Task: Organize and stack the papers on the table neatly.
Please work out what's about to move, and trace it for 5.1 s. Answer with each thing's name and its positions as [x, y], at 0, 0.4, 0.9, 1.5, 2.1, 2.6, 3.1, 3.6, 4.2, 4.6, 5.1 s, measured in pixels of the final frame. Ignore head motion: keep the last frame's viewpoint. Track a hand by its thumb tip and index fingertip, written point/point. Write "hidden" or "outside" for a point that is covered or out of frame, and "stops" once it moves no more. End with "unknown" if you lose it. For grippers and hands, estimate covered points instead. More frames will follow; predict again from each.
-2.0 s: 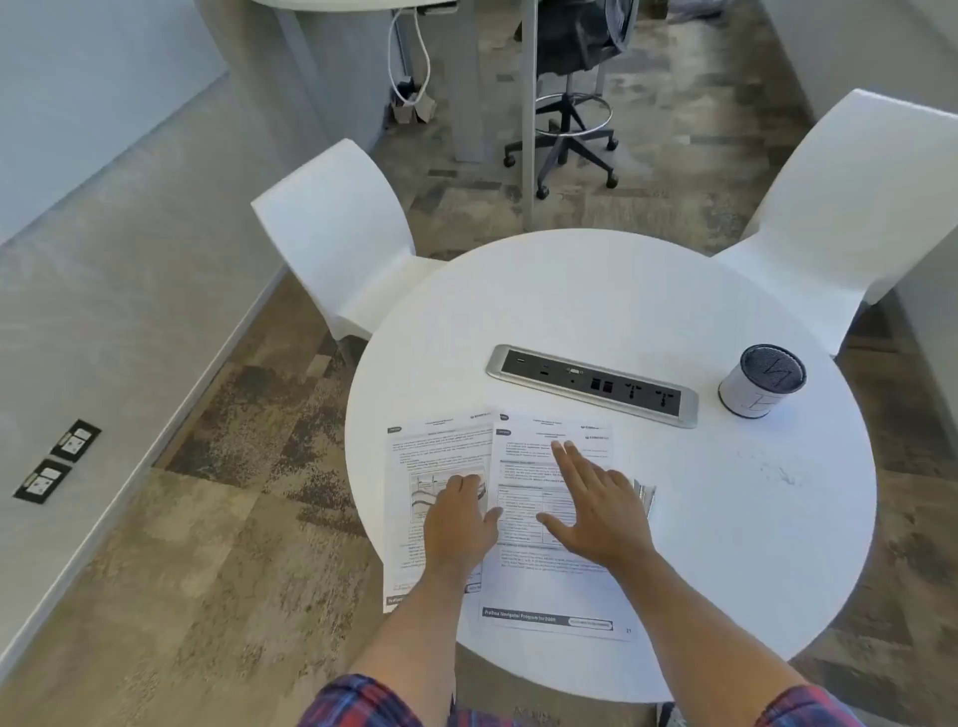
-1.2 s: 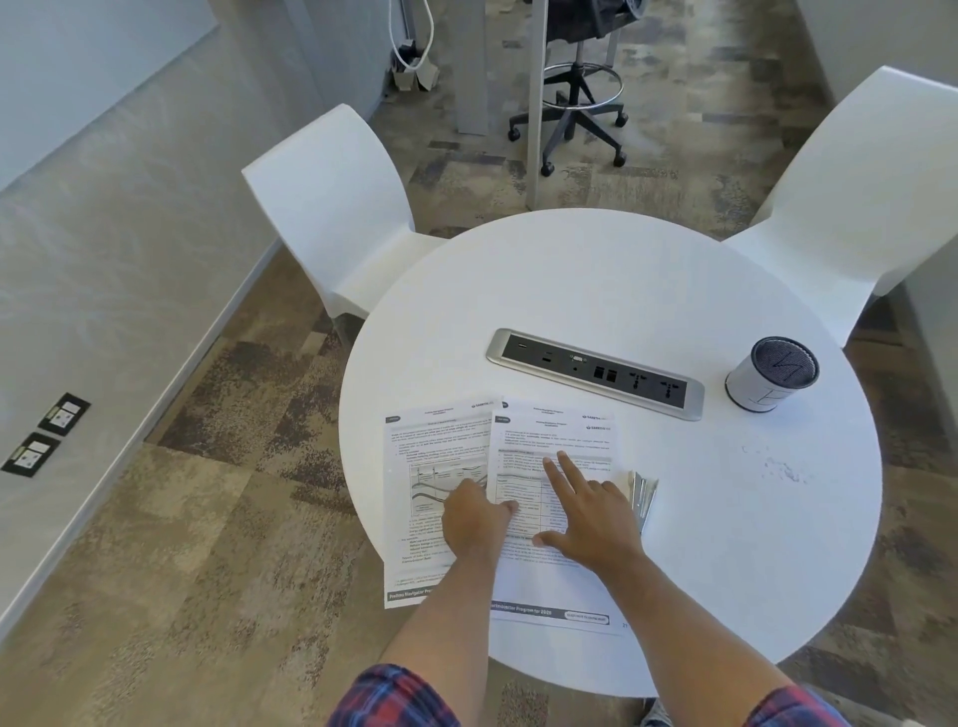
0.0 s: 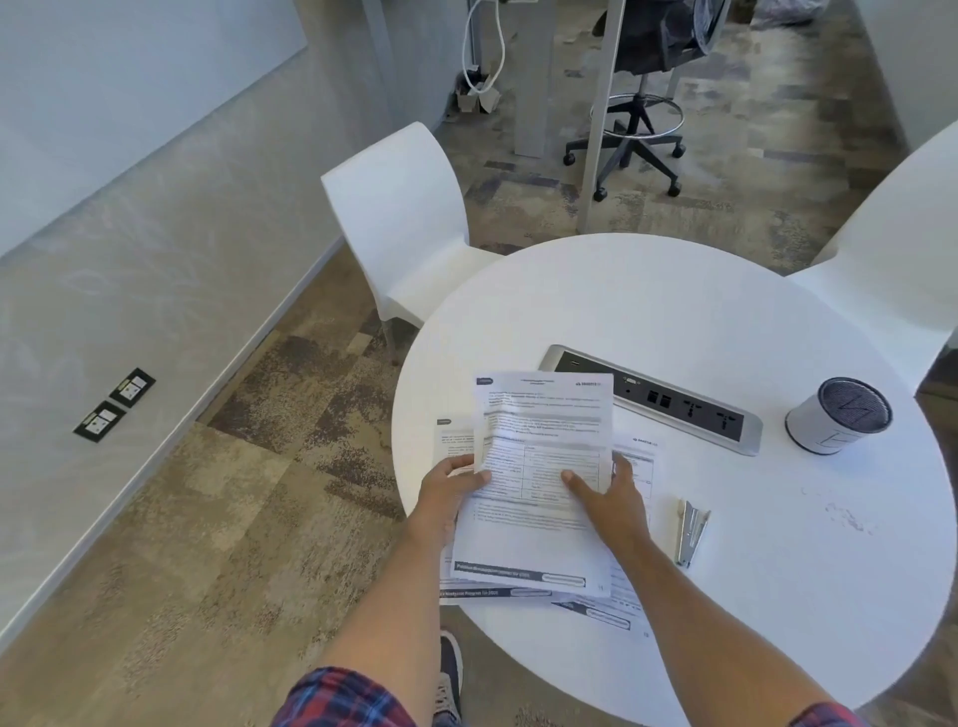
printed sheet with text table: [536, 483] [527, 517] [528, 521] [519, 526] [490, 537] [481, 521] [456, 482] [464, 508] [456, 410] [423, 396] hidden
printed sheet with curved diagram: [452, 450] [452, 450] [444, 495] [439, 486] [512, 421] [501, 401] [434, 377] [457, 378] [463, 354] [414, 378] hidden
printed sheet with device illustration: [629, 502] [629, 502] [629, 502] [629, 502] [629, 502] [623, 526] [629, 510] [545, 508] [541, 499] [578, 492] [619, 547]
left hand: [492, 481]/[482, 467] [462, 515]/[407, 504] [464, 529]/[411, 538] [458, 492]/[431, 500] [449, 511]/[442, 505] [441, 503]/[443, 496] [406, 470]/[413, 467] [464, 484]/[464, 481] [480, 425]/[482, 424] [509, 447]/[499, 409] [530, 471]/[512, 441]
right hand: [565, 472]/[607, 455] [568, 511]/[580, 491] [570, 515]/[581, 491] [564, 510]/[563, 493] [631, 492]/[645, 450] [627, 498]/[659, 457] [612, 451]/[613, 433] [571, 418]/[574, 404] [560, 431]/[569, 410] [573, 435]/[576, 393] [586, 472]/[588, 440]

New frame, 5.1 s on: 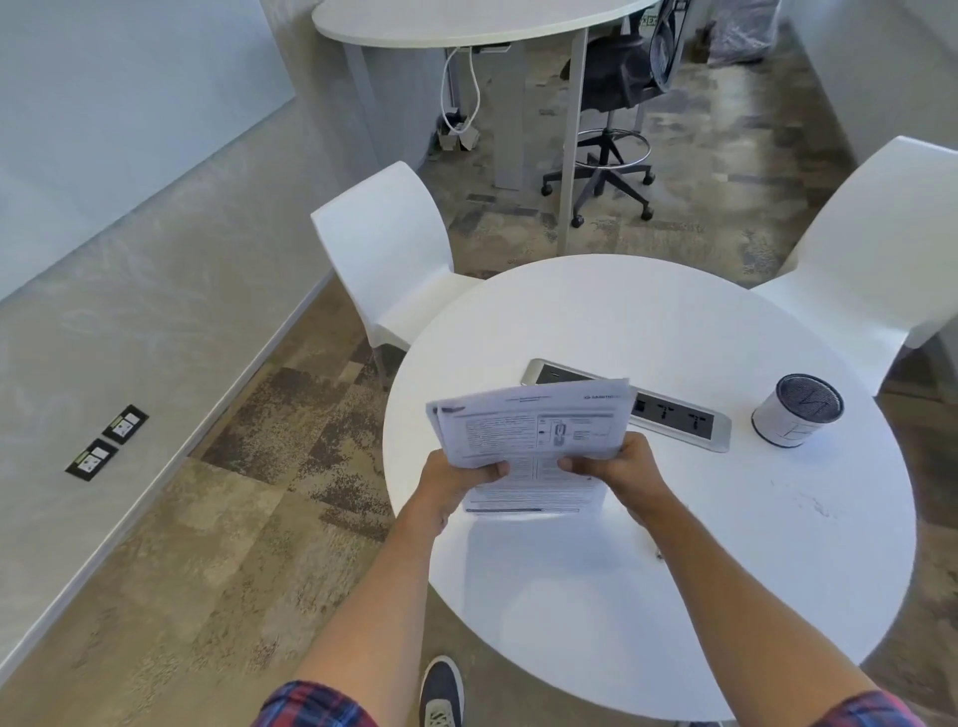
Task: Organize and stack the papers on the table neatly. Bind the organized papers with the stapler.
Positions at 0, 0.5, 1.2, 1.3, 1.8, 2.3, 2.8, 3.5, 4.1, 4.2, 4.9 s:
printed sheet with device illustration: [531, 447] [540, 447] [557, 436] [559, 442] [556, 463] [583, 471] [593, 473] [601, 484] [588, 491] stops
silver metal stapler: [662, 534] [662, 534] [662, 534] [662, 534] [662, 534] [670, 512] [697, 410] [583, 377] [571, 381] stops
left hand: [512, 470]/[496, 445] [517, 469]/[506, 446] [480, 389]/[479, 381] [482, 381]/[480, 373] [501, 389]/[498, 384] [520, 403]/[518, 400] [530, 398]/[526, 396] [541, 402]/[540, 394] [541, 402]/[532, 385] [539, 403]/[531, 384] [542, 407]/[549, 392]
right hand: [563, 466]/[565, 438] [561, 470]/[565, 437] [568, 461]/[574, 439] [567, 461]/[573, 441] [643, 465]/[646, 483] [665, 517]/[688, 525] [672, 407]/[690, 401] [560, 395]/[566, 360] [550, 400]/[557, 367] [549, 405]/[557, 373] [543, 414]/[560, 385]

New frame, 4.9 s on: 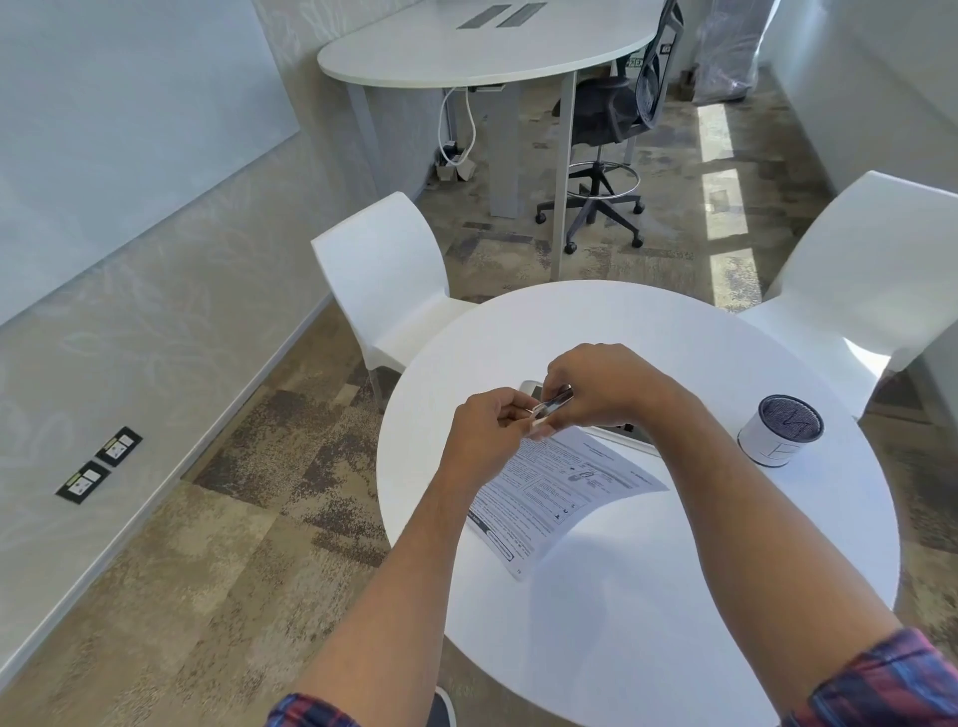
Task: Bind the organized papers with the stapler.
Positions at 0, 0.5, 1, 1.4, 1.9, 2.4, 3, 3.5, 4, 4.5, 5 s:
printed sheet with device illustration: [542, 492] [544, 493] [532, 488] [525, 492] [529, 488] [546, 487] [554, 537] [550, 542] [546, 527] stops
silver metal stapler: [551, 403] [551, 409] [583, 396] [581, 463] [600, 466] [653, 499] [634, 552] [644, 557] [647, 555] [654, 562] [659, 576]
left hand: [529, 426]/[536, 411] [543, 439]/[544, 424] [528, 425]/[529, 421] [525, 450]/[527, 453] [517, 444]/[531, 432] [497, 423]/[499, 431] [491, 531]/[495, 514] [492, 528]/[483, 511] [645, 573]/[653, 562] [649, 585]/[658, 592] [694, 516]/[691, 500]
right hand: [530, 433]/[547, 404] [536, 435]/[552, 412] [560, 433]/[576, 401] [601, 475]/[594, 463] [595, 464]/[598, 459] [613, 489]/[625, 492] [611, 566]/[625, 573] [625, 533]/[634, 581] [665, 551]/[655, 555] [673, 585]/[676, 587] [729, 524]/[724, 521]

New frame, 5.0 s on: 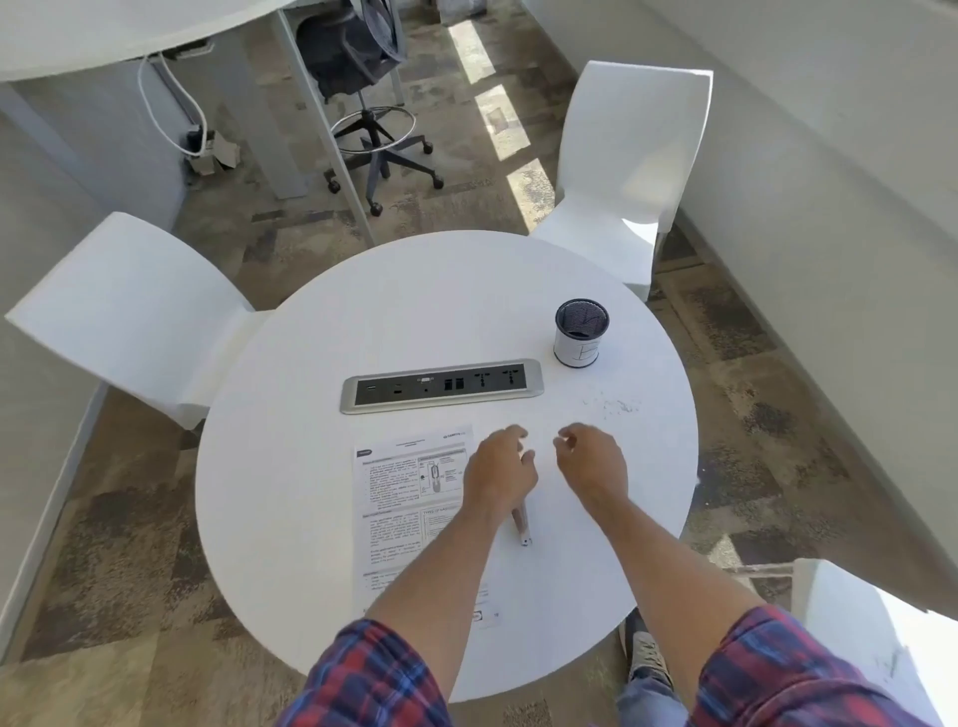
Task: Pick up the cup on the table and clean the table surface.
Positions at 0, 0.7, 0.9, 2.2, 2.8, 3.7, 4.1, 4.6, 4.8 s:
white cup with dark interior: [579, 333] [579, 333] [579, 333] [740, 408] [741, 450] [705, 459] stops
scattered tiny staple scraps: [615, 406] [615, 406] [615, 406] [615, 406] [615, 406] [615, 406] [615, 406] [643, 420] [654, 425]
left hand: [529, 452]/[525, 436] [574, 361]/[576, 329] [565, 345]/[570, 337] [636, 364]/[660, 366] [596, 408]/[590, 370] [607, 410]/[602, 381] [620, 438]/[608, 395] [674, 446]/[675, 407] [662, 433]/[664, 400]
right hand: [563, 441]/[561, 438] [610, 359]/[602, 326] [603, 362]/[597, 326] [709, 419]/[761, 383] [712, 454]/[774, 426] [681, 465]/[721, 433] stops

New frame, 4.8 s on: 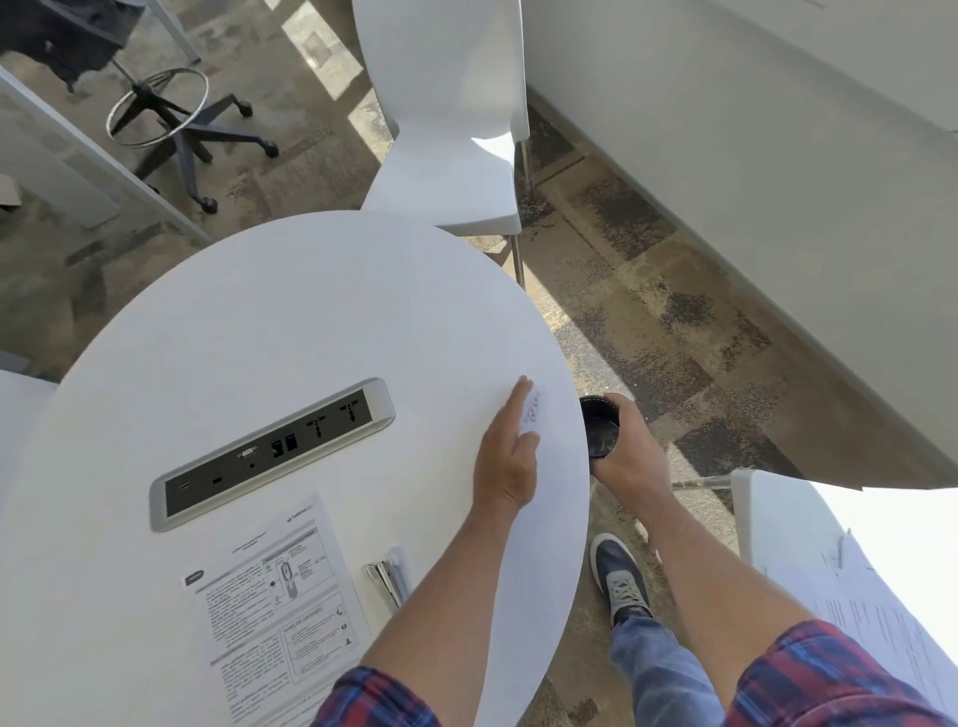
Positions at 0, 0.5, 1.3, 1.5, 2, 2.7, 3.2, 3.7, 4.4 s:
white cup with dark interior: [597, 429] [594, 432] [598, 423] [599, 424] [600, 427] [604, 421] [601, 429] [614, 431] [564, 379]
scattered tiny staple scraps: [533, 409] [532, 408] hidden hidden hidden hidden [601, 437] [614, 438] hidden
left hand: [529, 436]/[527, 386] [398, 468]/[378, 417] [559, 429]/[563, 383] [573, 435]/[580, 386] [582, 425]/[603, 390] [611, 459]/[589, 405] [535, 422]/[535, 363] [573, 454]/[579, 393] [523, 396]/[538, 374]
right hand: [568, 451]/[606, 397] [565, 455]/[601, 402] [568, 446]/[604, 392] [571, 445]/[604, 393] [576, 448]/[600, 397] [582, 434]/[600, 398] [574, 451]/[610, 395] [590, 452]/[627, 400] [543, 415]/[570, 330]

